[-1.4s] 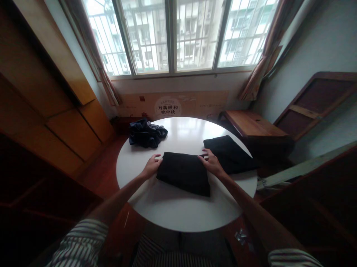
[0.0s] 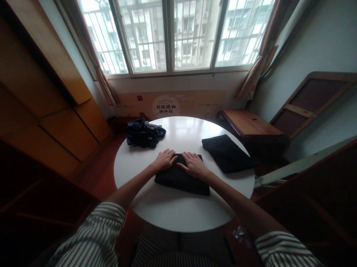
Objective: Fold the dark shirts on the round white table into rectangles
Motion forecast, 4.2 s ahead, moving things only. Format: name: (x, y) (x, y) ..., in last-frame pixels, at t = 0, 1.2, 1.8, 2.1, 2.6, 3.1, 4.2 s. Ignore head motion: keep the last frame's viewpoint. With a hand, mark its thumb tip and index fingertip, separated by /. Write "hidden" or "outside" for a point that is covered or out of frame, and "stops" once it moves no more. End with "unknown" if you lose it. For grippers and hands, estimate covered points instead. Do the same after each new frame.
black folded shirt: (182, 177) (177, 178) (181, 184) (209, 168) (228, 152) (224, 152) (228, 151)
left hand: (176, 158)/(177, 153) (161, 145)/(160, 139) (172, 169)/(172, 167) (194, 157)/(194, 155) (216, 148)/(212, 147) (223, 172)/(228, 166) (148, 128)/(141, 129)
right hand: (178, 163)/(181, 154) (194, 164)/(194, 165) (191, 170)/(187, 162) (216, 153)/(214, 146) (230, 138)/(233, 135) (209, 138)/(207, 135) (181, 159)/(178, 155)

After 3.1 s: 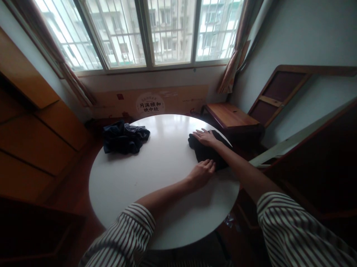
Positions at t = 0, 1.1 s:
left hand: (210, 170)/(215, 164) (128, 132)/(120, 134)
right hand: (194, 136)/(193, 133) (167, 163)/(164, 158)

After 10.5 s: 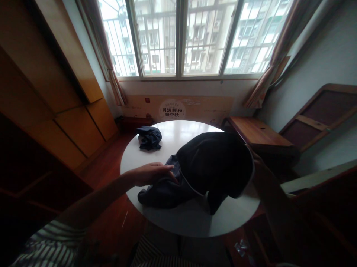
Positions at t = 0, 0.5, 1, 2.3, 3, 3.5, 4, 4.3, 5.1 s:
navy polo shirt with white trim: (198, 174) (192, 176) (187, 159) (180, 178) (176, 182) (177, 183) (182, 184) stops
left hand: (172, 168)/(176, 180) (159, 155)/(161, 156) (160, 117)/(161, 118) (132, 181)/(133, 186) (145, 132)/(143, 133) (155, 139)/(158, 135) (169, 145)/(167, 140) stops

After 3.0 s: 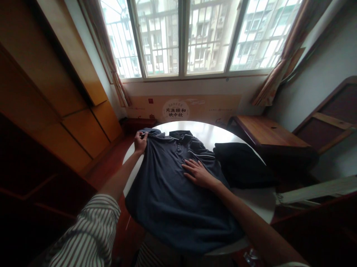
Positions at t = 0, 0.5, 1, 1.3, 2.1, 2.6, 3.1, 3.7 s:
navy polo shirt with white trim: (178, 188) (179, 190) (186, 190) (185, 190) (187, 190) (187, 188) (186, 188) (184, 168)
left hand: (146, 135)/(144, 136) (156, 142)/(159, 138) (171, 148)/(170, 143) (171, 147)/(170, 143) (171, 147)/(170, 143) (171, 147)/(170, 144) (173, 145)/(171, 141) (170, 122)/(169, 113)
right hand: (185, 175)/(181, 167) (187, 168)/(184, 160) (210, 143)/(208, 136) (191, 155)/(192, 145) (192, 155)/(188, 148) (229, 143)/(229, 141) (194, 139)/(196, 136) (193, 127)/(192, 123)

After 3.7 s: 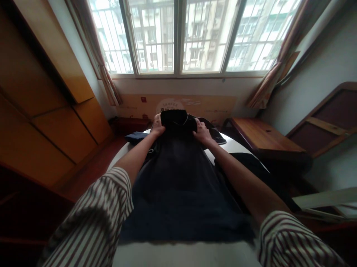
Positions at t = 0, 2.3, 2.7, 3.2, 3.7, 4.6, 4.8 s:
navy polo shirt with white trim: (181, 182) (184, 193) (182, 202) (185, 192) (185, 192) (182, 193) (182, 196)
left hand: (164, 126)/(163, 115) (108, 262)/(112, 261) (152, 169)/(152, 168) (151, 142)/(152, 137) (143, 143)/(141, 140) (127, 131)/(126, 128) unknown
right hand: (191, 133)/(190, 127) (272, 256)/(253, 241) (187, 218)/(183, 207) (169, 195)/(166, 190) (168, 195)/(165, 190) (159, 211)/(157, 190) (149, 253)/(141, 216)

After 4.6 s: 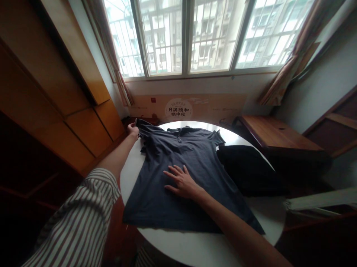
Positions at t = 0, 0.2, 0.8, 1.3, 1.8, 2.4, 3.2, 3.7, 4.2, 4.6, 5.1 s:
navy polo shirt with white trim: (186, 177) (186, 176) (187, 175) (184, 175) (182, 174) (183, 174) (182, 175) (182, 175) (181, 180) (184, 184) (182, 180)
right hand: (166, 188)/(165, 173) (159, 214)/(153, 190) (155, 253)/(136, 232) (181, 200)/(178, 203) (206, 222)/(193, 214) (231, 224)/(216, 218) (250, 223)/(232, 217) (273, 238)/(256, 227) (261, 245)/(253, 239) (228, 144)/(230, 147) (215, 140)/(221, 140)

